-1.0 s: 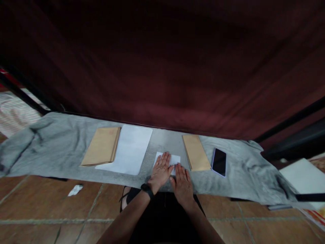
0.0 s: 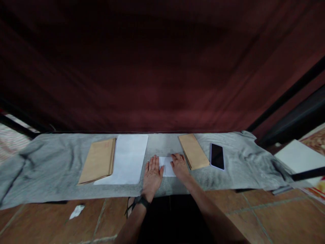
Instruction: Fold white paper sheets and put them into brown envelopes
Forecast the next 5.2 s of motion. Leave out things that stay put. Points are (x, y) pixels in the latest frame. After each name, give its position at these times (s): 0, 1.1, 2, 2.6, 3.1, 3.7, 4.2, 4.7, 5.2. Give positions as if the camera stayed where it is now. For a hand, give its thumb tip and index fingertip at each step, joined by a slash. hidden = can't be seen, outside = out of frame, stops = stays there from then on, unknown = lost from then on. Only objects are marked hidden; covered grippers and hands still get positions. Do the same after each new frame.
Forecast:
left hand: (162, 168)/(158, 158) (164, 175)/(165, 165) (166, 171)/(165, 160) (165, 172)/(166, 161) (168, 173)/(167, 161) (166, 186)/(164, 171) (166, 187)/(165, 172) (166, 185)/(164, 170) (167, 182)/(163, 168)
right hand: (173, 162)/(170, 156) (171, 173)/(167, 168) (172, 170)/(175, 160) (168, 171)/(167, 163) (170, 171)/(170, 162) (171, 172)/(171, 162) (177, 174)/(176, 163) (170, 186)/(170, 173) (176, 185)/(177, 173)

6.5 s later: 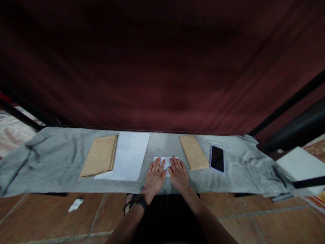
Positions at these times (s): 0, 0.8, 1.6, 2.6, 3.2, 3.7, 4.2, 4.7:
left hand: (165, 172)/(164, 161) (162, 169)/(157, 159) (161, 169)/(156, 159) (161, 169)/(156, 159) (157, 172)/(153, 163) (155, 173)/(154, 165) (155, 171)/(156, 168) (159, 171)/(160, 168)
right hand: (170, 169)/(171, 160) (170, 169)/(171, 159) (172, 169)/(174, 159) (175, 180)/(176, 168) (175, 183)/(176, 170) (175, 183)/(176, 170) (175, 183)/(176, 171) (177, 180)/(178, 168)

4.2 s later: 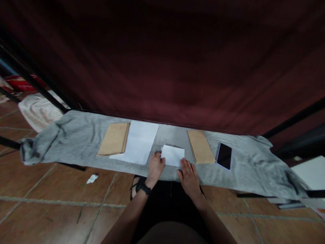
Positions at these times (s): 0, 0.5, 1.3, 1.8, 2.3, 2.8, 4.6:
folded white paper sheet: (173, 156) (170, 157) (172, 167) (171, 163) (175, 159) (177, 161) (171, 163)
brown envelope: (114, 139) (114, 139) (114, 139) (114, 139) (114, 139) (114, 139) (116, 154)
left hand: (162, 159)/(163, 157) (166, 159)/(167, 156) (173, 168)/(175, 170) (166, 164)/(171, 163) (164, 161)/(169, 160) (162, 164)/(167, 165) (125, 164)/(122, 159)
right hand: (179, 172)/(181, 161) (181, 170)/(184, 159) (191, 165)/(187, 161) (189, 166)/(182, 158) (188, 164)/(182, 157) (187, 168)/(180, 161) (178, 169)/(175, 163)

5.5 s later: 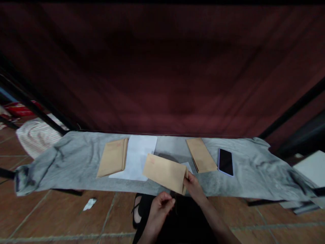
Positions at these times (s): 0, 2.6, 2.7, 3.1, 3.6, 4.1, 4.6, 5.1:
folded white paper sheet: (187, 167) (187, 167) (187, 167) (183, 173) (183, 174) (186, 186) (192, 192) (193, 185)
brown envelope: (166, 174) (169, 208) (164, 203) (150, 198) (145, 198) (145, 199) (151, 198) (163, 196)
left hand: (174, 198)/(172, 199) (164, 220)/(171, 194) (158, 215)/(163, 189) (147, 208)/(146, 188) (145, 207)/(140, 188) (147, 207)/(140, 187) (150, 209)/(146, 185) (160, 209)/(160, 184)

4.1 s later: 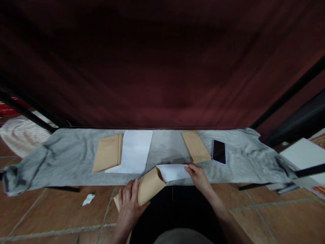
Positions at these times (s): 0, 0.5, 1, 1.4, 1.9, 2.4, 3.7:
brown envelope: (142, 190) (147, 189) (158, 187) (163, 180) (170, 169) (171, 164) (169, 152)
left hand: (144, 198)/(136, 180) (147, 200)/(142, 178) (157, 198)/(155, 175) (160, 191)/(163, 170) (167, 178)/(175, 159) (164, 169)/(177, 159) (172, 166)/(171, 164)
right hand: (185, 168)/(185, 173) (185, 171)/(185, 177) (178, 176)/(175, 181) (182, 173)/(180, 179) (189, 171)/(190, 164) unknown

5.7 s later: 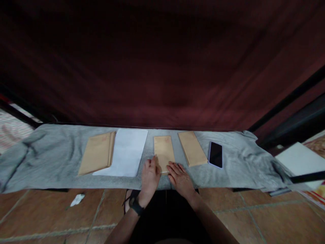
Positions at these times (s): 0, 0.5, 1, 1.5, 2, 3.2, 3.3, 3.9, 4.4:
left hand: (158, 168)/(157, 156) (170, 146)/(172, 139) (171, 157)/(174, 149) (170, 186)/(172, 170) (170, 191)/(173, 173) (167, 188)/(172, 174) (167, 189)/(171, 175) (168, 157)/(168, 147) (170, 147)/(171, 139)
right hand: (170, 177)/(165, 167) (169, 176)/(164, 166) (172, 173)/(167, 168) (175, 173)/(171, 167) (161, 161)/(158, 154) (164, 167)/(163, 157) (166, 172)/(165, 160) (170, 186)/(167, 173) (170, 184)/(167, 171)

